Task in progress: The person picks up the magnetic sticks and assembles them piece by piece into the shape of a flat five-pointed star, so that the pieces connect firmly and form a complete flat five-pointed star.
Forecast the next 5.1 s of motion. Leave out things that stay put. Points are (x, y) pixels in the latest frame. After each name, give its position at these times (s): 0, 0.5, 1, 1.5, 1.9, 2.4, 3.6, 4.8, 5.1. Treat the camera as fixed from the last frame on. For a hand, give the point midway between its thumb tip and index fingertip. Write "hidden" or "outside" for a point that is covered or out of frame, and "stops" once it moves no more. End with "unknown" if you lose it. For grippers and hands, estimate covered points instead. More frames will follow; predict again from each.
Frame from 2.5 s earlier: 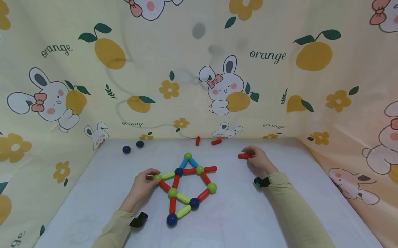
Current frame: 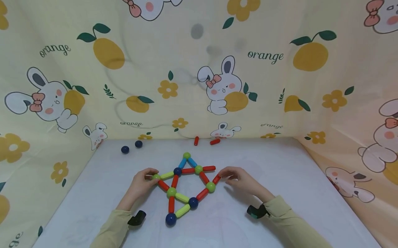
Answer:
magnetic stick and ball star assembly: (184, 186) (184, 185) (184, 187) (194, 186) (198, 187) (199, 187) (209, 191) stops
red magnetic stick: (216, 179) (216, 179) (217, 178) (210, 162) (203, 159) (203, 159) (193, 164) (191, 168) (191, 168)
left hand: (162, 176) (161, 174) (160, 170) (174, 181) (182, 186) (180, 180) (175, 180) (130, 141) (135, 152)
right hand: (226, 177) (223, 183) (219, 187) (221, 170) (221, 165) (231, 186) (245, 180) stops

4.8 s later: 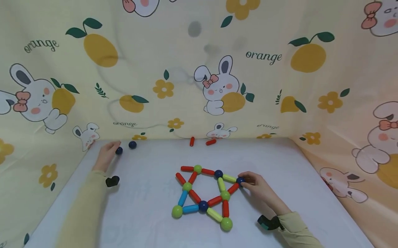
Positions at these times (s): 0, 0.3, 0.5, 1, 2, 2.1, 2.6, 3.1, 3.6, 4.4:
dark blue magnetic ball: (119, 151) (123, 155) (126, 157) (156, 166) (175, 170) stops
left hand: (124, 142) (129, 153) (133, 155) (160, 161) (177, 166) (177, 166) (177, 166) (177, 167) (178, 166) (182, 183)

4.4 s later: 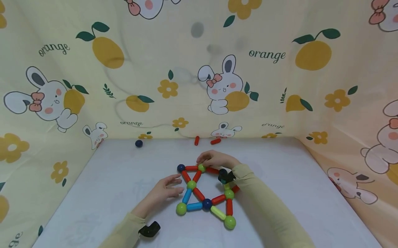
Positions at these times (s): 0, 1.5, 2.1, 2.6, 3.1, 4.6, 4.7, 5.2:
magnetic stick and ball star assembly: (209, 193) (191, 191) (183, 186) (173, 179) (177, 180) stops
red magnetic stick: (192, 168) (202, 165) (194, 161) (184, 156) (187, 156) stops
dark blue magnetic ball: (181, 168) (198, 158) (190, 154) (181, 148) (183, 150) stops
red magnetic stick: (216, 141) (216, 141) (215, 141) (216, 146) (205, 158) (203, 161) stops
red magnetic stick: (197, 141) (197, 141) (197, 141) (197, 141) (197, 141) (198, 142) (199, 143) (204, 146)
left hand: (186, 181) (169, 168) (162, 165) (153, 161) (155, 163) stops
right hand: (203, 163) (216, 162) (218, 141) (220, 145) (208, 158) (201, 141) (203, 142) (207, 146)

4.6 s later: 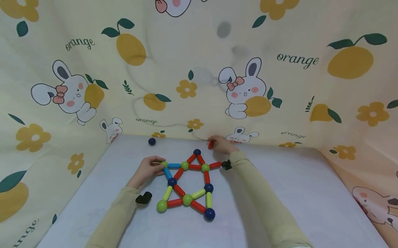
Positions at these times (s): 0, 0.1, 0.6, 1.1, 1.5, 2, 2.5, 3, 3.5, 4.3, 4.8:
magnetic stick and ball star assembly: (190, 183) (190, 183) (190, 183) (190, 183) (190, 183) (190, 183) (190, 183) (190, 183) (190, 182) (198, 182) (208, 183)
red magnetic stick: (201, 160) (201, 160) (201, 160) (201, 160) (201, 160) (201, 160) (201, 160) (201, 160) (201, 160) (198, 158) (187, 168)
dark blue magnetic ball: (197, 152) (197, 152) (197, 152) (197, 152) (197, 152) (197, 152) (197, 152) (197, 152) (197, 152) (191, 152) (176, 171)
red magnetic stick: (215, 165) (215, 165) (215, 165) (215, 165) (215, 165) (216, 165) (216, 167) (217, 169) (216, 169) (215, 162) (199, 158)
red magnetic stick: (211, 145) (213, 146) (217, 149) (223, 169) (220, 183) (219, 183) (219, 183) (219, 183) (219, 183) (222, 173) (213, 159)
left hand: (169, 163) (169, 163) (169, 163) (169, 163) (169, 163) (169, 163) (169, 163) (169, 163) (169, 159) (168, 168) (188, 198)
right hand: (215, 144) (216, 146) (221, 150) (226, 169) (223, 182) (225, 164) (225, 168) (230, 167) (220, 206) (231, 201) (244, 169)

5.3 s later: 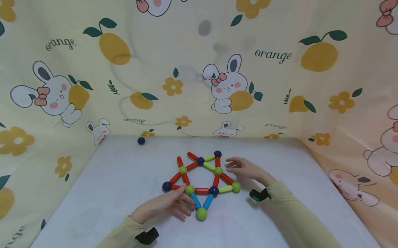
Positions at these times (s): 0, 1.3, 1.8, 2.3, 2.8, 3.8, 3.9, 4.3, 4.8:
magnetic stick and ball star assembly: (200, 180) (211, 183) stops
red magnetic stick: (175, 178) (190, 198) stops
dark blue magnetic ball: (167, 186) (189, 212) stops
red magnetic stick: (180, 162) (182, 180) stops
red magnetic stick: (193, 156) (189, 167) stops
dark blue magnetic ball: (141, 141) (141, 141) (141, 141) (141, 141) (145, 147) (173, 175) stops
left hand: (193, 194) (180, 177) (147, 130) (146, 130) (152, 147) (180, 170) stops
right hand: (230, 165) (243, 167) (243, 168) (242, 168) (242, 168) (243, 167) (243, 164) (216, 155) (194, 165)

